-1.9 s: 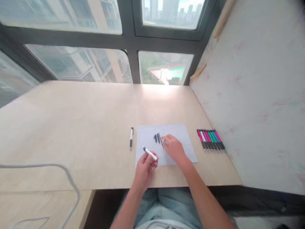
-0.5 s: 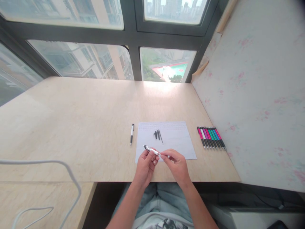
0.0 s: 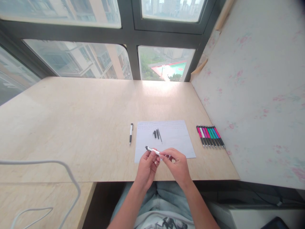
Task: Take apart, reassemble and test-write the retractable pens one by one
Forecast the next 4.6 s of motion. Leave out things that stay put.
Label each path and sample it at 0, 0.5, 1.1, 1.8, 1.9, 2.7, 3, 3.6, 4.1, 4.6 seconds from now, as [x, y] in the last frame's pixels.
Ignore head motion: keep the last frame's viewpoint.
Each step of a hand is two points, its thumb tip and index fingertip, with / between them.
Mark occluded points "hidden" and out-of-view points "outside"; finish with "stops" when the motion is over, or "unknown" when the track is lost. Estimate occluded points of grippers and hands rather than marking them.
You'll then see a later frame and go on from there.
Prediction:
white retractable pen (barrel): [153, 151] [153, 151] [149, 148] [148, 148] [147, 148] [149, 150] [151, 150] [146, 149] stops
thin ink refill: [160, 135] [160, 135] [160, 135] [170, 153] [170, 153] [162, 153] stops
left hand: [155, 152]/[156, 151] [155, 152]/[155, 151] [152, 150]/[153, 149] [151, 149]/[151, 148] [151, 150]/[151, 148] [153, 152]/[153, 150] [154, 152]/[154, 150] [148, 151]/[148, 148] stops
right hand: [162, 156]/[159, 156] [162, 155]/[161, 157] [165, 140]/[162, 138] [177, 156]/[174, 157] [177, 157]/[174, 157] [167, 154]/[169, 159] [166, 152]/[169, 160] [167, 142]/[163, 138] [161, 136]/[157, 132] [170, 144]/[166, 142]

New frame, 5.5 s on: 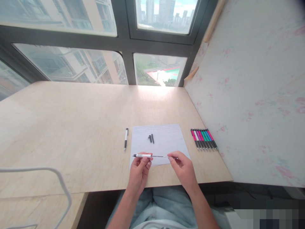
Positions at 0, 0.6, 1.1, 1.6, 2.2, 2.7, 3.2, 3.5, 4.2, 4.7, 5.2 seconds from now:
narrow black pen tube: [152, 138] [152, 138] [152, 138] [152, 136] [171, 154] [166, 159] [158, 158] [158, 159] stops
right hand: [171, 158]/[168, 158] [163, 159]/[161, 156] [155, 144]/[152, 137] [157, 140]/[156, 138] [176, 157]/[173, 156] [170, 162]/[168, 160] [161, 160]/[159, 159] [162, 156]/[163, 166] [162, 158]/[160, 161] [160, 158]/[160, 158] [159, 158]/[160, 160]

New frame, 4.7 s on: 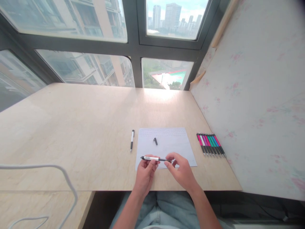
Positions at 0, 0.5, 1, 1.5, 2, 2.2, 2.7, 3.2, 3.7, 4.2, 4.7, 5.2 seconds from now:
black rubber pen grip: [156, 141] [156, 141] [156, 141] [156, 141] [178, 160] [176, 160] [166, 161] [163, 162] [161, 158] [163, 157] [166, 162] [166, 161]
small silver pen tip: [154, 140] [154, 140] [154, 140] [154, 140] [154, 140] [154, 140] [154, 140] [154, 140] [157, 141] [170, 158] [171, 162] hidden
right hand: [167, 161]/[166, 161] [166, 161]/[166, 163] [174, 149]/[169, 158] [157, 144]/[155, 137] [182, 162]/[177, 161] [179, 162]/[174, 160] [172, 161]/[169, 158] [169, 161]/[166, 163] [158, 142]/[157, 144] [171, 160]/[171, 158] [171, 159]/[171, 168] [174, 159]/[172, 168]

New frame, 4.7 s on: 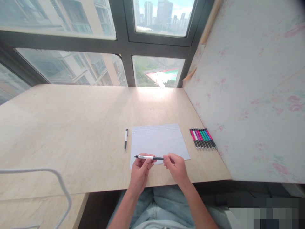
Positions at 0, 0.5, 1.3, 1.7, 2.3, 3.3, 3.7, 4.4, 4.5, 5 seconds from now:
white retractable pen (barrel): [147, 157] [147, 157] [148, 156] [148, 156] [148, 157] [170, 150] [176, 146] stops
black rubber pen grip: [159, 158] [160, 157] [157, 157] [158, 157] [159, 159] [165, 160] [168, 153] [169, 151] stops
small silver pen tip: [164, 158] hidden hidden hidden hidden [163, 165] [166, 156] [166, 153] stops
right hand: [164, 156]/[164, 165] [167, 155]/[166, 164] [163, 157]/[163, 163] [166, 154]/[164, 163] [164, 155]/[167, 171] [168, 156]/[176, 138] [173, 150]/[186, 137] [174, 149]/[189, 138] stops

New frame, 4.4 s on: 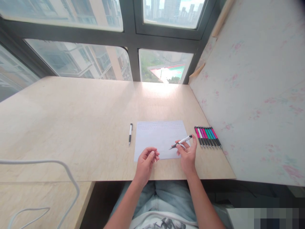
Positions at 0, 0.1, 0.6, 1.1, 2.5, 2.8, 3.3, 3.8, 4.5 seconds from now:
white retractable pen (barrel): [181, 142] [182, 141] [181, 142] [182, 142] [156, 133] [149, 131] [149, 132] [148, 132] [155, 129]
left hand: [155, 153]/[156, 150] [155, 153]/[156, 151] [155, 153]/[156, 151] [155, 153]/[156, 151] [150, 158]/[150, 148] stops
right hand: [179, 145]/[194, 135] [179, 145]/[194, 135] [179, 145]/[193, 135] [179, 145]/[193, 135] [149, 129]/[150, 136] [143, 128]/[145, 135] [144, 129]/[145, 136] [144, 129]/[146, 136] [149, 126]/[149, 132]

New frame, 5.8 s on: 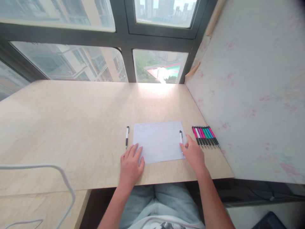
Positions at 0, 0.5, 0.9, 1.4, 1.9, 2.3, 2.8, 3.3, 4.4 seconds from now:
white retractable pen (barrel): [182, 139] [179, 139] [188, 135] [193, 134] stops
white retractable pen with black grip: [127, 137] [127, 137] [127, 137] [127, 137] [127, 137] [127, 135] [127, 138] [148, 157] [147, 157]
left hand: [141, 157]/[143, 148] [143, 158]/[145, 150] [145, 159]/[146, 152] [145, 159]/[146, 152] [132, 152]/[133, 147] [127, 141]/[124, 137] [130, 138]/[129, 135] [153, 159]/[152, 155] [153, 159]/[152, 157]
right hand: [183, 144]/[186, 135] [180, 145]/[181, 146] [191, 142]/[191, 142] [195, 139]/[196, 140] [187, 142]/[187, 143] [175, 150]/[175, 153] [172, 152]/[170, 154] [165, 154]/[165, 165] [163, 157]/[162, 157]

